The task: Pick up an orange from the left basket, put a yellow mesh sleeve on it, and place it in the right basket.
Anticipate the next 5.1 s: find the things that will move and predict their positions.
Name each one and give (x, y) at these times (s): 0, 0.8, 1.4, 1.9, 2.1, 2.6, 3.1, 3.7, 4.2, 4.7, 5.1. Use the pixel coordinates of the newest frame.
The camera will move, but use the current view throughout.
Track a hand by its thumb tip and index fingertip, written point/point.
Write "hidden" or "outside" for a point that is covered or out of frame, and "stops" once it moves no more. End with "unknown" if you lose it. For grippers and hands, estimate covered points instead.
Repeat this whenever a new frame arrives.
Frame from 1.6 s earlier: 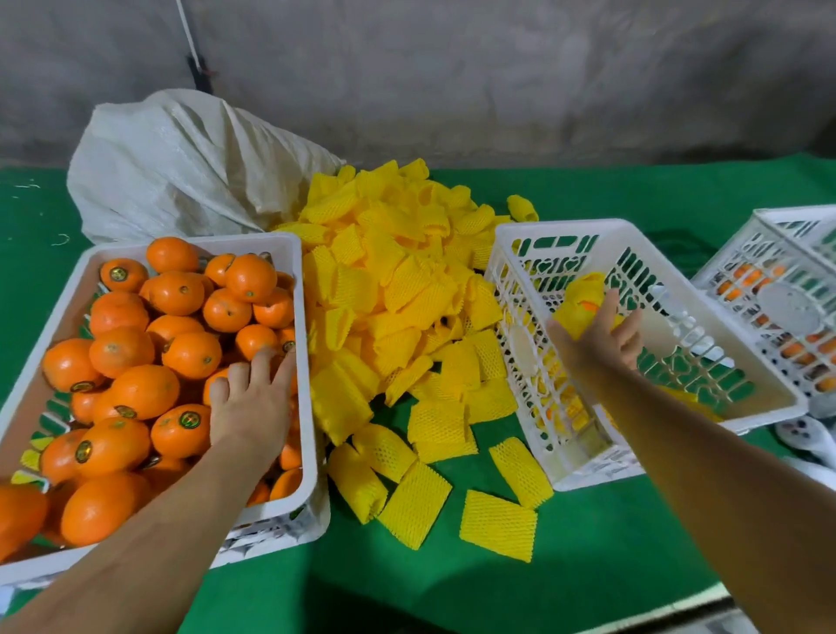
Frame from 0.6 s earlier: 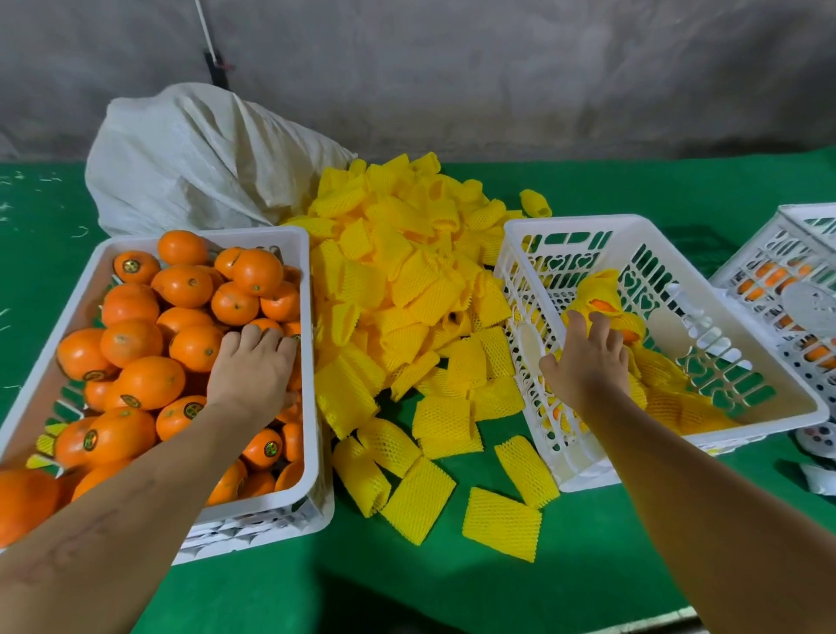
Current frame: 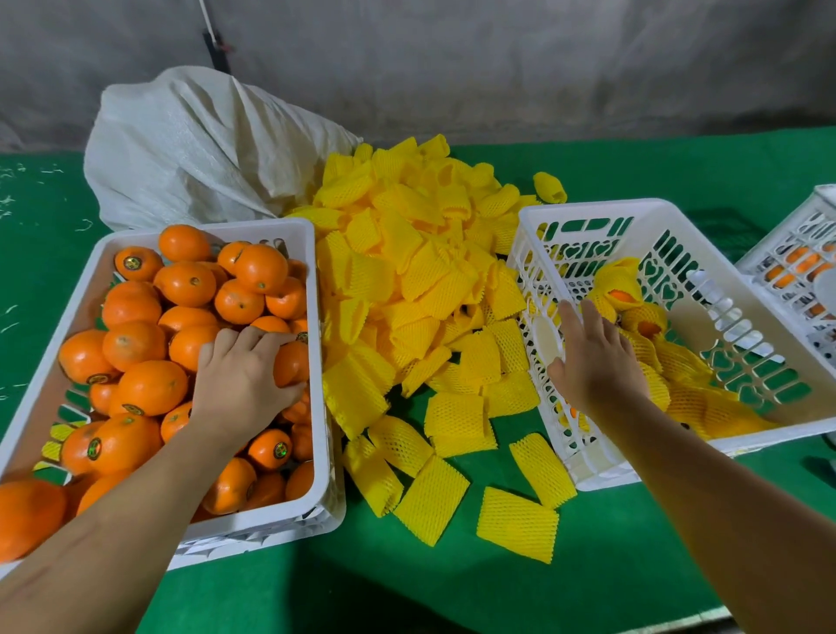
orange: (283, 362) (396, 385) (399, 376) (394, 390) (392, 394) (384, 383) (361, 365) (381, 379) (396, 374) (402, 368) (400, 365)
yellow mesh sleeve: (479, 357) (479, 357) (449, 361) (429, 353) (419, 350) (389, 339) (359, 350) (371, 360) (387, 358) (392, 357) (396, 354)
left hand: (301, 391)/(281, 339) (415, 404)/(393, 350) (417, 390)/(395, 341) (391, 399)/(379, 353) (393, 409)/(384, 362) (403, 400)/(363, 337) (370, 384)/(329, 355) (343, 384)/(362, 353) (361, 381)/(363, 372) (361, 382)/(361, 366) (341, 375)/(341, 355)
right hand: (555, 362)/(569, 304) (482, 413)/(473, 386) (445, 371)/(450, 343) (412, 380)/(412, 363) (419, 380)/(413, 366) (412, 354)/(417, 349) (364, 406)/(363, 386) (359, 409)/(394, 332) (376, 392)/(421, 342) (377, 382)/(418, 327) (371, 393)/(416, 332)

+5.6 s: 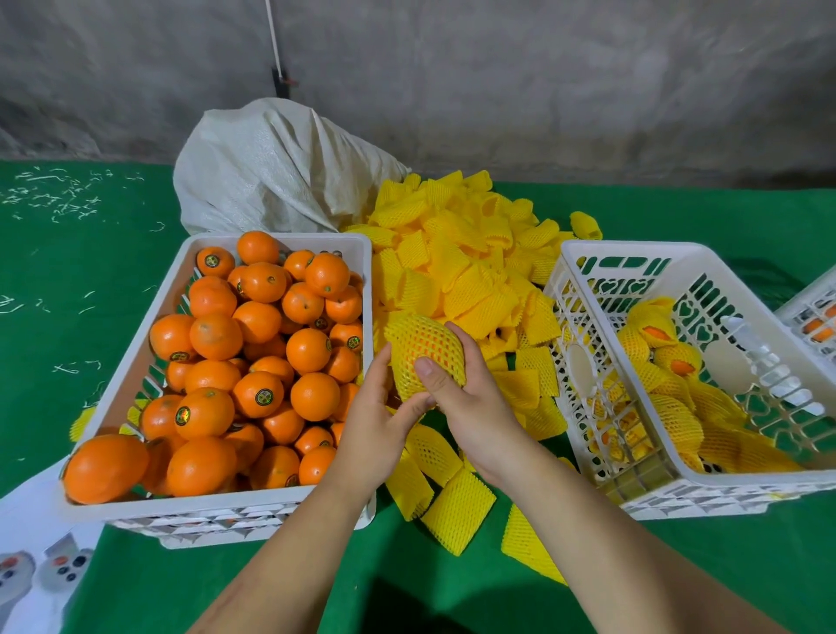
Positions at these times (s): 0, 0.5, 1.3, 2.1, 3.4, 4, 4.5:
orange: (426, 358) (548, 322) (660, 322) hidden hidden hidden hidden
yellow mesh sleeve: (425, 353) (547, 317) (664, 318) hidden hidden hidden hidden
orange: (315, 396) (315, 396) (325, 365) (425, 383) (422, 375) (420, 371) (385, 375)
yellow mesh sleeve: (494, 430) (494, 430) (494, 430) (480, 433) (444, 358) (432, 329) (387, 339)
left hand: (434, 383)/(411, 336) (321, 400)/(297, 349) (350, 368)/(317, 354) (437, 404)/(412, 359) (417, 383)/(407, 351) (431, 394)/(402, 350) (416, 384)/(370, 356)
right hand: (417, 357)/(444, 316) (559, 309)/(578, 290) (603, 367)/(627, 315) (483, 441)/(478, 425) (456, 355)/(459, 352) (448, 348)/(450, 344) (412, 386)/(411, 371)

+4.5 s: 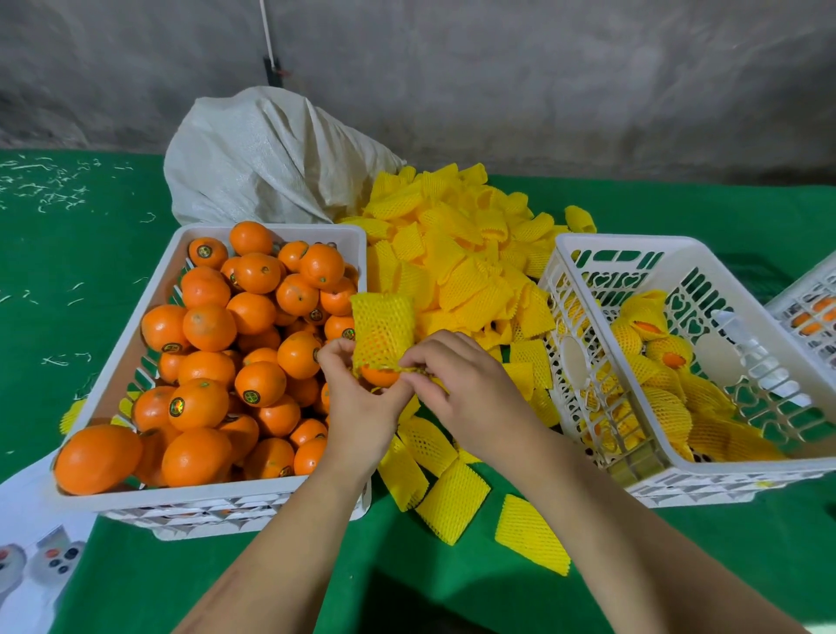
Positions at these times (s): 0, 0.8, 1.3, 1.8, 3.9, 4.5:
orange: (381, 365) (408, 359) (414, 363) (394, 359) (656, 326) hidden
yellow mesh sleeve: (383, 329) (396, 327) (414, 326) (400, 349) (655, 316) hidden
orange: hidden hidden hidden hidden (332, 427) (393, 348)
left hand: (412, 374)/(366, 347) (425, 369)/(387, 333) (433, 371)/(409, 334) (403, 379)/(395, 343) (336, 436)/(333, 392) (408, 368)/(381, 325)
right hand: (408, 375)/(407, 361) (440, 357)/(427, 324) (454, 339)/(441, 323) (410, 399)/(412, 339) (617, 333)/(686, 317) (515, 395)/(527, 348)

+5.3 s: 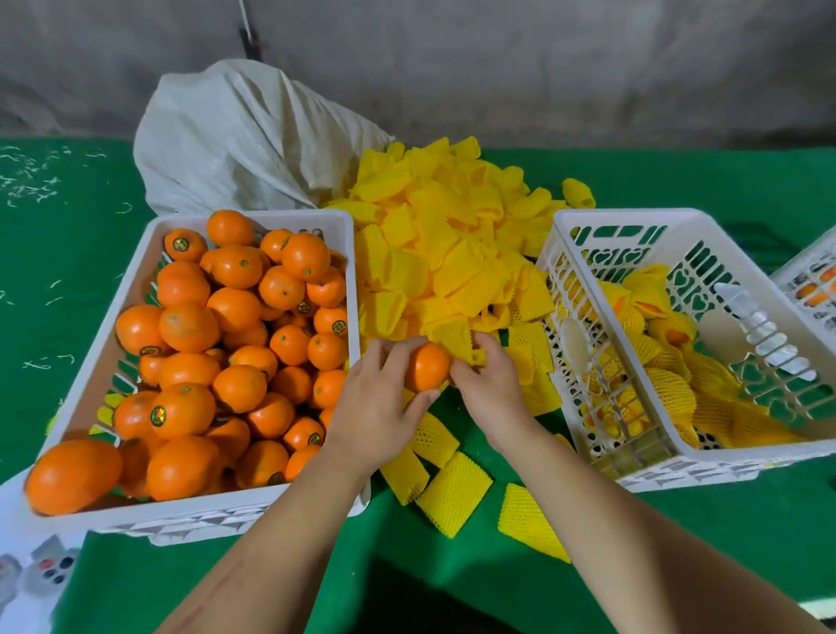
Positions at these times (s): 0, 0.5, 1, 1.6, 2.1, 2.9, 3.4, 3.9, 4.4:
orange: (426, 366) (386, 352) (397, 362) (421, 384) (387, 362) (412, 351) (388, 338) (424, 341) (425, 346)
yellow mesh sleeve: (453, 340) (430, 350) (434, 348) (423, 329) (404, 315) (402, 313) (397, 324) (420, 328) (423, 333)
left hand: (439, 390)/(424, 337) (400, 361)/(381, 324) (413, 366)/(390, 325) (438, 400)/(434, 343) (413, 360)/(376, 315) (430, 372)/(396, 317) (391, 345)/(375, 324) (392, 348)/(397, 333) (383, 353)/(389, 354)
right hand: (447, 357)/(454, 325) (428, 366)/(425, 354) (438, 347)/(436, 355) (431, 343)/(432, 332) (421, 359)/(420, 349) (448, 329)/(434, 309) (424, 368)/(419, 349) (414, 355)/(443, 302) (417, 355)/(452, 312)

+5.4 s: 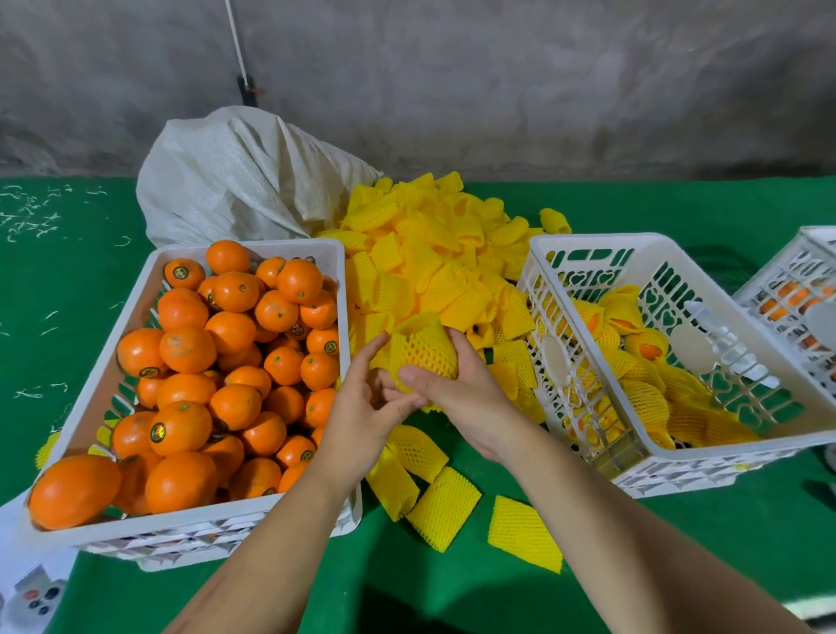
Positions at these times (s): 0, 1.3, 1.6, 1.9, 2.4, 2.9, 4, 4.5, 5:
yellow mesh sleeve: (423, 350) (627, 308) hidden hidden hidden hidden hidden hidden hidden
orange: hidden hidden (307, 437) (319, 400) (388, 388) (389, 380) (399, 392) (372, 372) (348, 371)
yellow mesh sleeve: (443, 510) (443, 510) (443, 510) (443, 510) (434, 444) (408, 355) (417, 327) (388, 344) (357, 352)
right hand: (396, 374)/(419, 318) (562, 363)/(594, 302) (502, 424)/(503, 372) (446, 497)/(446, 435) (462, 418)/(458, 422) (418, 375)/(427, 343) (419, 359)/(417, 351) (412, 387)/(402, 371) (376, 412)/(391, 388)

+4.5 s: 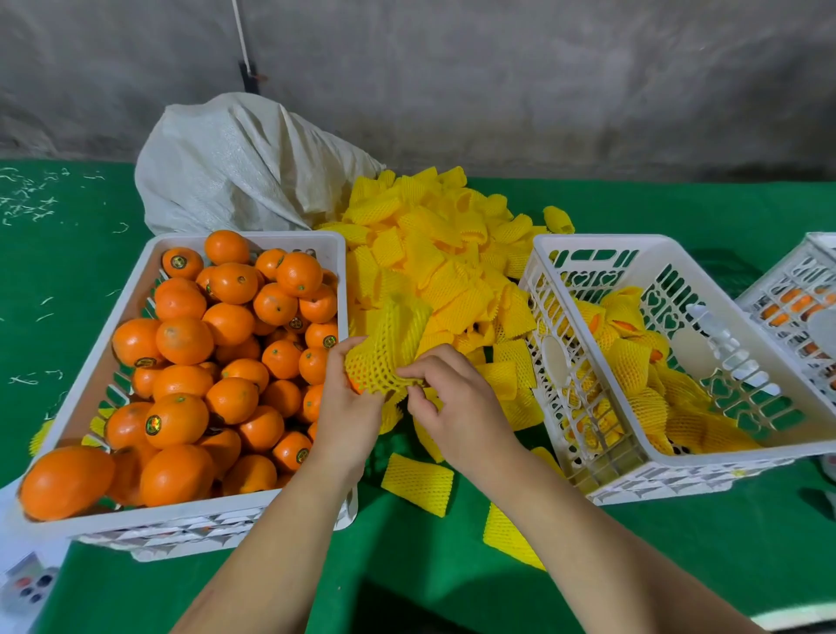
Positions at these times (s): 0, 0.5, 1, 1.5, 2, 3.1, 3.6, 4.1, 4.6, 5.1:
orange: (372, 370) (348, 368) (391, 378) (434, 366) (404, 373) (638, 339) stops
yellow mesh sleeve: (389, 342) (359, 349) (387, 353) (432, 351) (404, 368) (642, 338) stops
orange: hidden hidden hidden hidden hidden hidden hidden (320, 425) (369, 385) (349, 373)
yellow mesh sleeve: (418, 484) (418, 484) (418, 484) (418, 484) (418, 484) (418, 484) (418, 484) (418, 484) (418, 400) (367, 396)
left hand: (395, 376)/(372, 342) (356, 380)/(379, 379) (357, 367)/(386, 353) (403, 380)/(407, 356) (393, 380)/(361, 341) unknown
right hand: (413, 386)/(402, 369) (375, 410)/(391, 386) (386, 405)/(414, 346) (414, 381)/(454, 327) (367, 375)/(388, 331) (579, 368)/(626, 319) (533, 414)/(532, 354) (434, 502)/(441, 445) (433, 405)/(439, 391) (406, 360)/(401, 355)

